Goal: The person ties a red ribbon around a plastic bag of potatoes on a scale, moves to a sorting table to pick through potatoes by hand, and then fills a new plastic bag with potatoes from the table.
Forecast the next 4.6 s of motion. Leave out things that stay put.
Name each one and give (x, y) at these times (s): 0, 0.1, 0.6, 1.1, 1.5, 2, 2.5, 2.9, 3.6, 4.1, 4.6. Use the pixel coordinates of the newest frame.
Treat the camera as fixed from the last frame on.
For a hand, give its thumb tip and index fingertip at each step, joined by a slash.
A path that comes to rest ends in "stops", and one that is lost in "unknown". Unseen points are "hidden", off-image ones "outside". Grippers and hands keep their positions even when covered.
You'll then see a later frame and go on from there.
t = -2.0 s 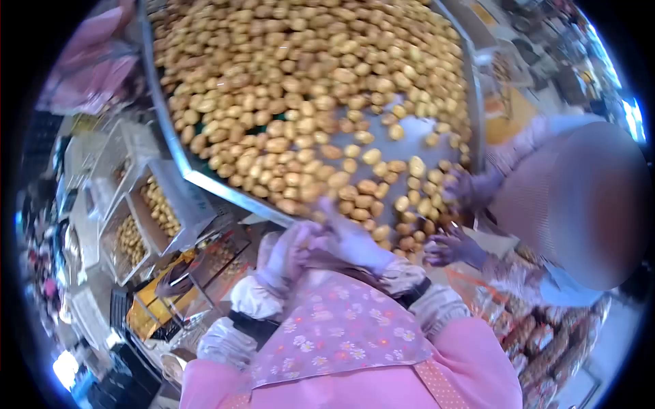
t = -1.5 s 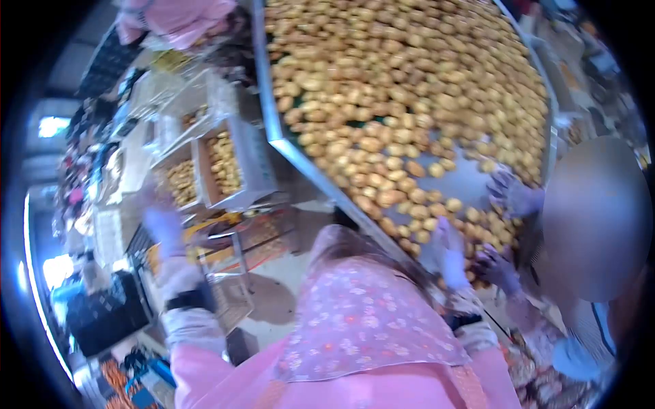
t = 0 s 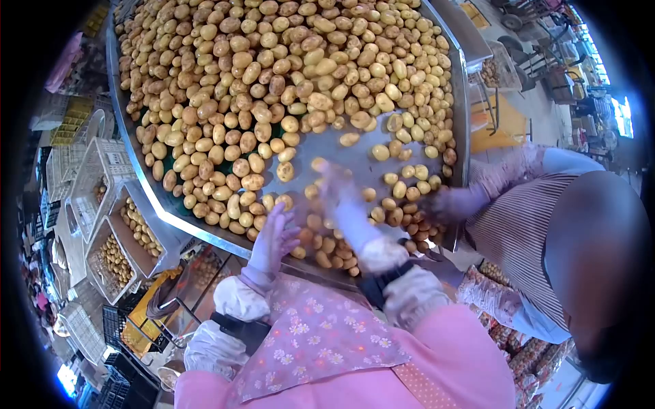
small yellow potato: (319, 165) (302, 241) hidden hidden hidden hidden hidden hidden hidden hidden hidden
yellow potato: hidden hidden hidden hidden hidden hidden hidden hidden (318, 243) (310, 256) (301, 265)
left hand: (282, 217)/(284, 206) (287, 230)/(297, 221) (105, 286)/(109, 279) (202, 214)/(200, 189) (299, 209)/(301, 187) (253, 220)/(256, 201) (253, 251)/(252, 231) (267, 257)/(267, 239) (317, 262)/(314, 223) (307, 270)/(303, 242) (302, 278)/(296, 251)
right hand: (323, 188)/(319, 175) (323, 238)/(318, 224) (329, 240)/(325, 227) (354, 135)/(361, 124) (316, 149)/(319, 121) (379, 228)/(381, 217) (351, 236)/(346, 220) (381, 188)/(385, 177) (323, 224)/(322, 220) (309, 254)/(305, 240) (302, 266)/(298, 245)

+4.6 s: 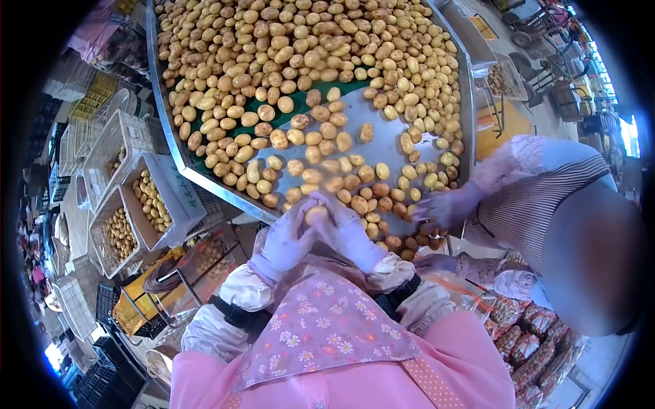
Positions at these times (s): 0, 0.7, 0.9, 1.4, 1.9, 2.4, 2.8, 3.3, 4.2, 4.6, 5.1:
left hand: (316, 230)/(312, 202) (240, 193)/(254, 192) (202, 164)/(204, 156) (293, 193)/(298, 175) (130, 228)/(124, 220) (137, 308)/(143, 302) (186, 244)/(185, 233) (280, 158)/(284, 143) (310, 214)/(319, 198) (295, 222)/(295, 205) (309, 222)/(309, 204)
right hand: (318, 213)/(315, 197) (345, 205)/(336, 189) (325, 123)/(325, 112) (348, 152)/(348, 141) (314, 181)/(313, 164) (350, 191)/(346, 173) (319, 212)/(314, 201) (385, 59)/(392, 47) (370, 250)/(368, 241) (375, 237)/(373, 228) (340, 226)/(337, 214)

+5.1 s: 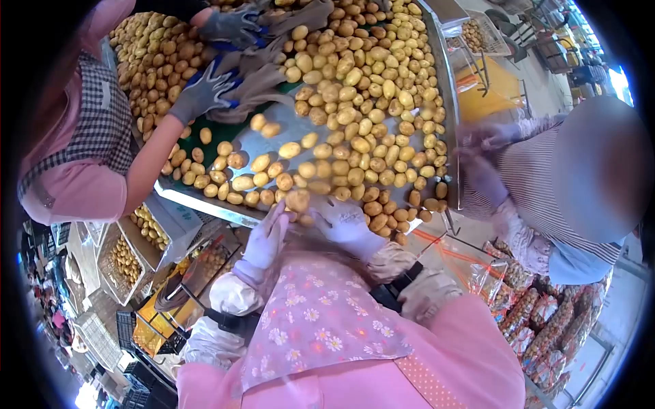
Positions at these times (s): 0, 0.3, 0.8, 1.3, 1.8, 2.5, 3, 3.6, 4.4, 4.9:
large blemished potato: (298, 200) (298, 205) (298, 213) (298, 225) (273, 251) (186, 287) (184, 300) (208, 275) (320, 217) hidden
left hand: (285, 220)/(284, 201) (296, 206)/(306, 196) (257, 220)/(267, 215) (276, 241)/(268, 203) (276, 273)/(261, 233) (172, 296)/(190, 266) (176, 308)/(184, 290) (154, 270)/(166, 266) (223, 210)/(230, 202) (256, 151)/(243, 126)
right hand: (319, 218)/(314, 206) (308, 220)/(301, 214) (321, 180)/(318, 161) (311, 204)/(284, 214) (284, 224)/(272, 242) (212, 263)/(210, 254) (185, 310)/(178, 282) (199, 266)/(199, 265) (311, 194)/(309, 198) (304, 111)/(306, 88)

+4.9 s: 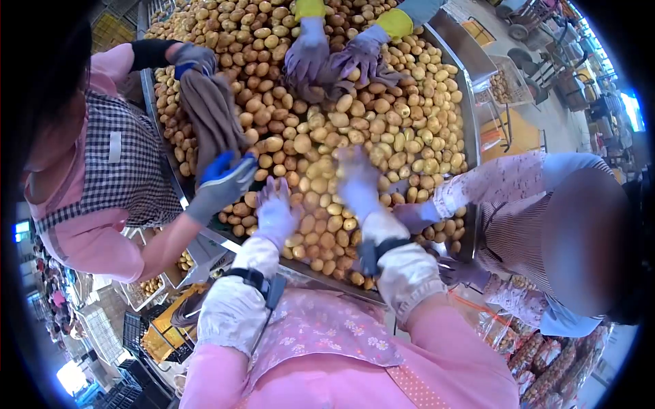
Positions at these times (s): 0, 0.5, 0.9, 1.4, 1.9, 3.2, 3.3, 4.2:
small round potato: hidden hidden hidden hidden hidden (280, 264) (273, 266) (297, 284)
left hand: (297, 208)/(285, 183) (323, 282)/(326, 268) (304, 286)/(306, 269) (285, 293)/(286, 276) (299, 251)/(294, 230) (279, 251)/(284, 237) (272, 257)/(276, 239) (304, 266)/(310, 258)
right hand: (344, 176)/(347, 155) (356, 282)/(349, 275) (330, 242)/(326, 233) (370, 217)/(369, 214) (326, 179)/(324, 161) (340, 236)/(341, 230) (347, 192)/(347, 181) (344, 247)/(342, 249)

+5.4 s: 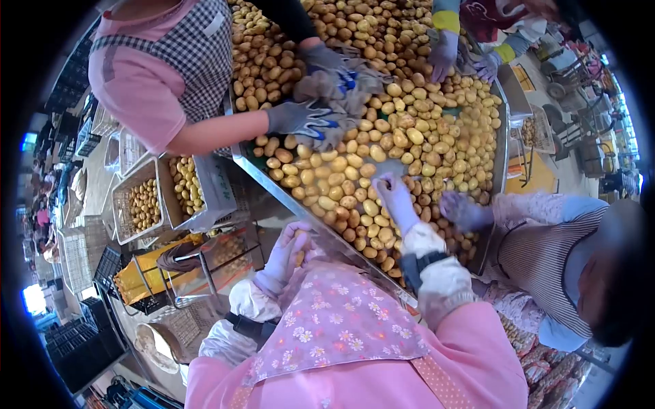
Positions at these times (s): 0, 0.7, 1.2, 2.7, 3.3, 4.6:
small round potato: (299, 258) (295, 239) (293, 224) hidden hidden (319, 243)
left hand: (303, 232)/(309, 227) (137, 234)/(151, 228) (278, 213)/(296, 205) (320, 207)/(322, 201) (358, 244)/(364, 231) (328, 224)/(335, 226)
right hand: (372, 184)/(376, 184) (329, 222)/(323, 211) (399, 238)/(403, 218) (429, 204)/(431, 198) (390, 217)/(391, 209) (376, 194)/(374, 189)

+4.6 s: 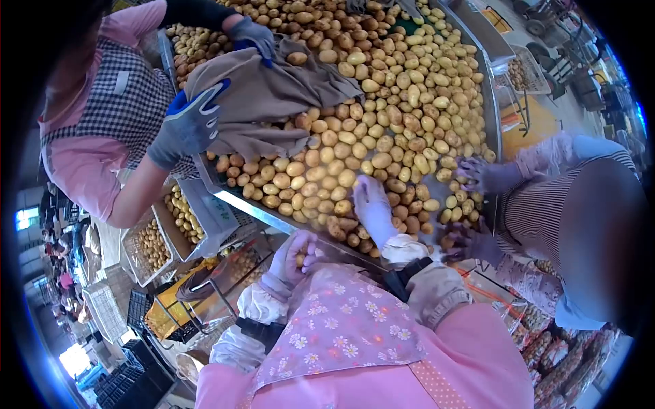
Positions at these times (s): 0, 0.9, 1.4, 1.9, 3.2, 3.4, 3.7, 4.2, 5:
small round potato: (301, 260) (252, 256) (261, 282) (234, 320) hidden hidden hidden hidden hidden
left hand: (305, 239)/(313, 239) (245, 233)/(253, 233) (250, 267)/(254, 258) (219, 310)/(227, 309) (153, 249)/(144, 241) (223, 251)/(223, 243) (293, 224)/(293, 215) (356, 248)/(356, 221) (288, 228)/(289, 216)
right hand: (354, 191)/(352, 184) (319, 201)/(316, 195) (268, 209)/(262, 202) (350, 209)/(346, 186) (375, 221)/(371, 208) (383, 243)/(375, 227) (391, 130)/(397, 114) (392, 228)/(392, 207) (415, 162)/(416, 161)

